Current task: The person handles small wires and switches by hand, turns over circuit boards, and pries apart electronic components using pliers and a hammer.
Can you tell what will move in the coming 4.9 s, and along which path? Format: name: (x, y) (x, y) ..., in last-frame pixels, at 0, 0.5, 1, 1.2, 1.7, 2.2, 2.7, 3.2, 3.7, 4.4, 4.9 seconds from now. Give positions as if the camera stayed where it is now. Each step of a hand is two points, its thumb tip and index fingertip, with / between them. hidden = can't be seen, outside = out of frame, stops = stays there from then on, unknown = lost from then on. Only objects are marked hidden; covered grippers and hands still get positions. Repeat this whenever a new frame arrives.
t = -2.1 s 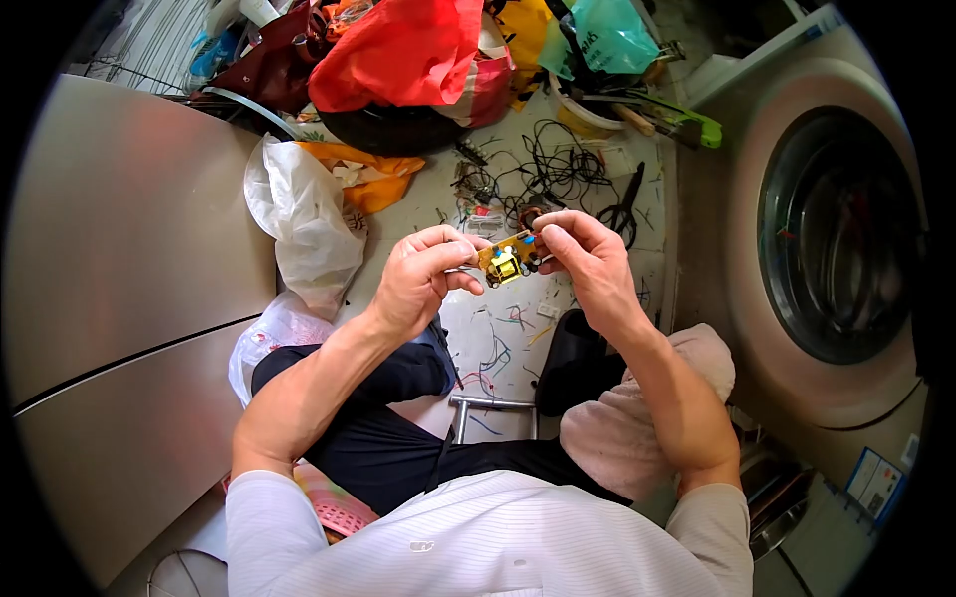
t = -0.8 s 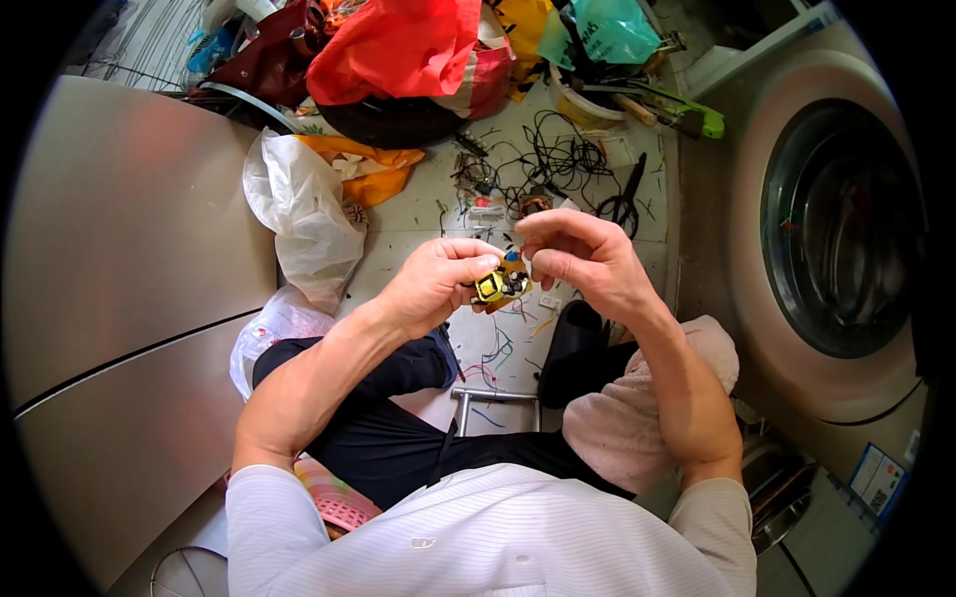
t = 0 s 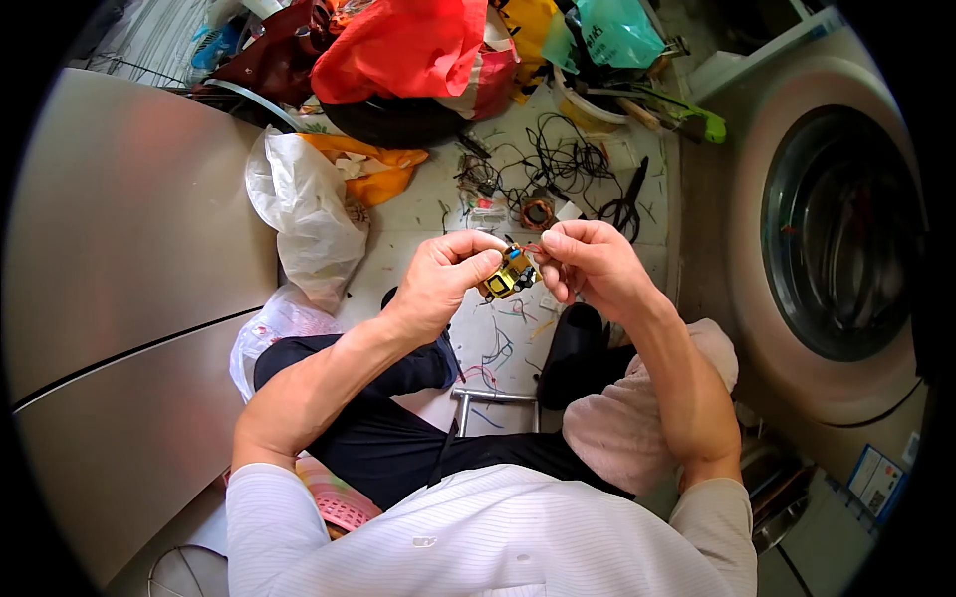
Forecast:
small circuit board with yellow transformer: (509, 273) (504, 272) (503, 277) (503, 276) (500, 277) (503, 287) (505, 285) (514, 284) (515, 288) (510, 251) (513, 249)
left hand: (497, 255)/(509, 253) (492, 254)/(503, 252) (492, 260)/(495, 263) (491, 260)/(492, 256) (489, 263)/(492, 259) (495, 264)/(505, 271) (495, 264)/(505, 271) (503, 265)/(511, 270) (505, 268)/(516, 271) (498, 271)/(509, 236) (501, 281)/(516, 234)
right hand: (549, 233)/(543, 257) (536, 249)/(525, 227) (542, 266)/(536, 255) (535, 266)/(531, 259) (528, 249)/(529, 262) (527, 256)/(522, 261) (529, 260)/(530, 266) (541, 243)/(538, 256) (540, 224)/(538, 239) (531, 234)/(518, 246) (536, 231)/(521, 242)

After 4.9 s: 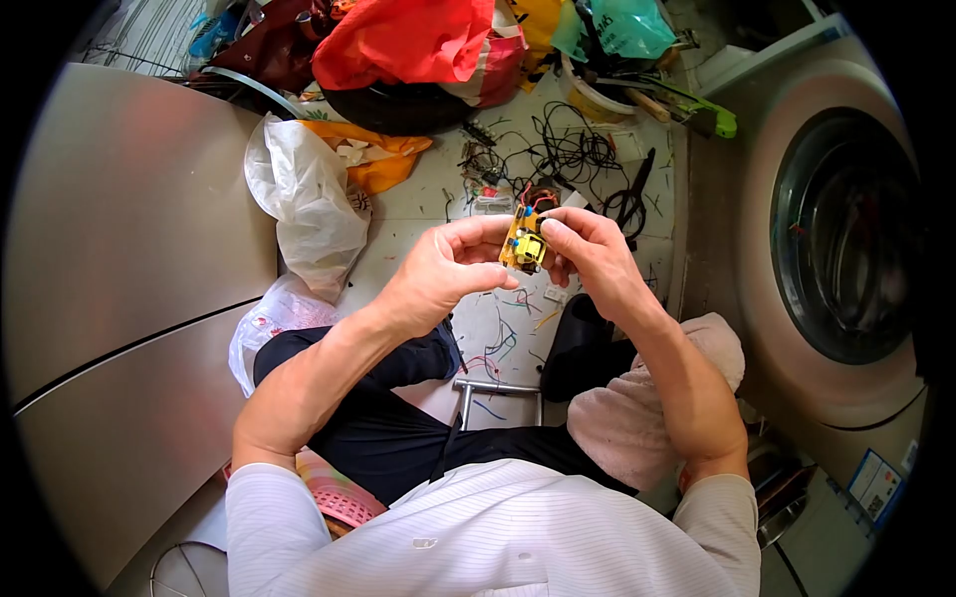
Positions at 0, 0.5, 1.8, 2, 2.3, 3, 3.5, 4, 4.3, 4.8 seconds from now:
small circuit board with yellow transformer: (524, 242) (526, 239) (547, 227) (542, 230) (537, 229) (548, 207) (589, 206) (582, 210) (542, 234) (512, 216)
left hand: (512, 275)/(528, 226) (508, 250)/(518, 254) (504, 256)/(513, 288) (506, 261)/(513, 294) (520, 270)/(523, 302) (541, 241)/(551, 273) (579, 246)/(590, 275) (521, 176)/(559, 198) (519, 163)/(565, 198) (481, 156)/(535, 173)
right hand: (548, 223)/(532, 234) (546, 223)/(540, 237) (561, 204)/(552, 219) (556, 206)/(545, 218) (553, 191)/(528, 198) (543, 162)/(544, 181) (583, 158)/(582, 179) (602, 158)/(575, 191) (552, 185)/(526, 206) (555, 207)/(552, 199)

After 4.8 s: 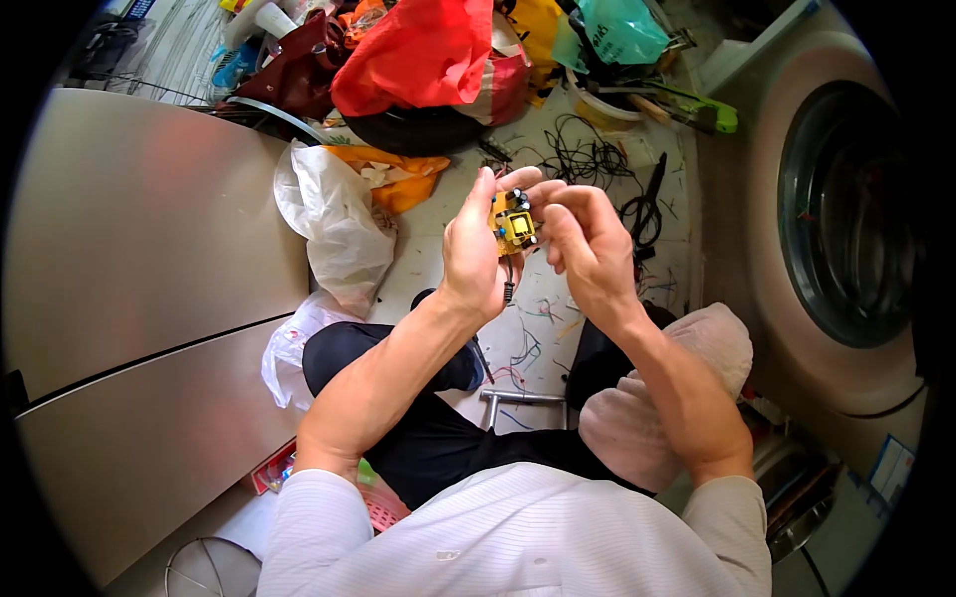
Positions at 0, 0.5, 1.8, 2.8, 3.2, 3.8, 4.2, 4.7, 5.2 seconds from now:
small circuit board with yellow transformer: (512, 222) (505, 221) (487, 213) (525, 217) (523, 221) (540, 215) (532, 221) (506, 267) (528, 274)
left hand: (481, 170)/(531, 182) (464, 166)/(527, 171) (446, 158)/(490, 175) (478, 159)/(554, 166) (485, 161)/(545, 185) (522, 173)/(552, 171) (505, 185)/(539, 182) (511, 263)/(508, 251) (532, 273)/(524, 260)
right hand: (550, 212)/(548, 205) (517, 252)/(532, 235) (520, 252)/(523, 238) (531, 245)/(548, 225) (525, 248)/(550, 234) (543, 236)/(555, 229) (568, 216)/(554, 222) (734, 264)/(728, 261) (632, 364)/(648, 359)

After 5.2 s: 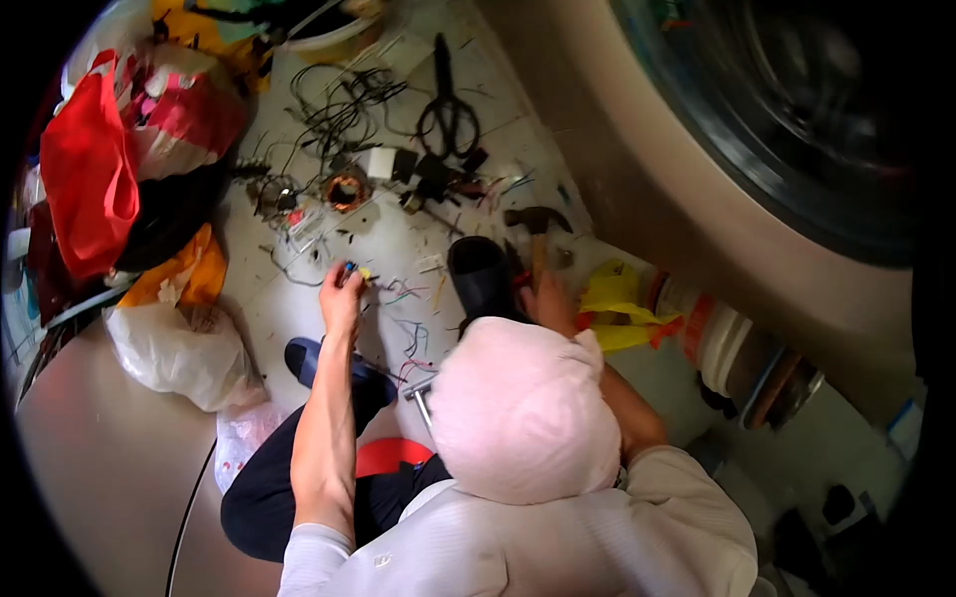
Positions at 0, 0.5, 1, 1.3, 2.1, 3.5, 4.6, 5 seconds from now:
small circuit board with yellow transformer: (357, 273) (355, 251) (352, 252) (357, 251) (352, 244) (353, 249) (355, 262) (355, 264)
claw hammer with wooden handle: (538, 254) (517, 237) (392, 245) (344, 258) (329, 258) (342, 247) (323, 266) (325, 280)
left hand: (358, 272)/(346, 259) (356, 251)/(345, 241) (352, 251)/(342, 240) (350, 251)/(345, 239) (347, 253)/(349, 248) (358, 257)/(355, 257) (359, 277)/(337, 257) (358, 276)/(337, 255)
right hand: (528, 292)/(545, 275) (528, 265)/(530, 264) (456, 263)/(458, 247) (421, 265)/(422, 252) (415, 259)/(418, 250) (421, 252)/(421, 243) (405, 266)/(417, 255) (407, 266)/(414, 256)

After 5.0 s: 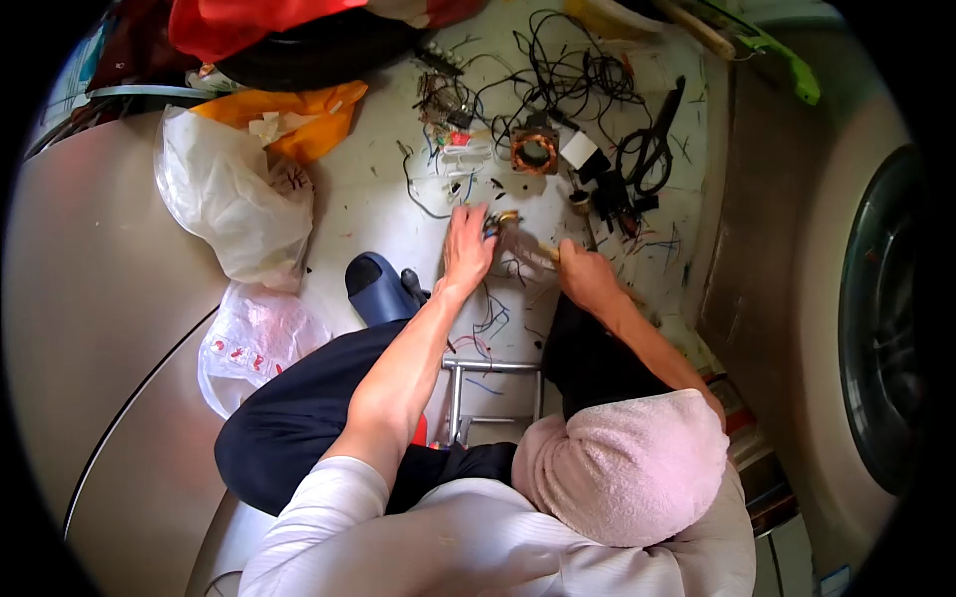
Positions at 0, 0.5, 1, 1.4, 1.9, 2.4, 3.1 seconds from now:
small circuit board with yellow transformer: (496, 224) (498, 217) (508, 207) (510, 213) (513, 220) (511, 225) (501, 205)
claw hammer with wooden handle: (544, 252) (584, 247) (567, 246) (564, 235) (573, 248) (561, 256) (655, 291)
left hand: (490, 237)/(484, 204) (493, 230)/(482, 214) (502, 219)/(496, 204) (502, 218)/(497, 204) (502, 218)/(503, 207) (500, 220)/(499, 205) (490, 220)/(483, 208)
right hand: (554, 262)/(566, 257) (580, 266)/(592, 264) (573, 263)/(581, 256) (570, 253)/(583, 249) (572, 263)/(584, 257) (567, 272)/(581, 267) (637, 299)/(641, 307)

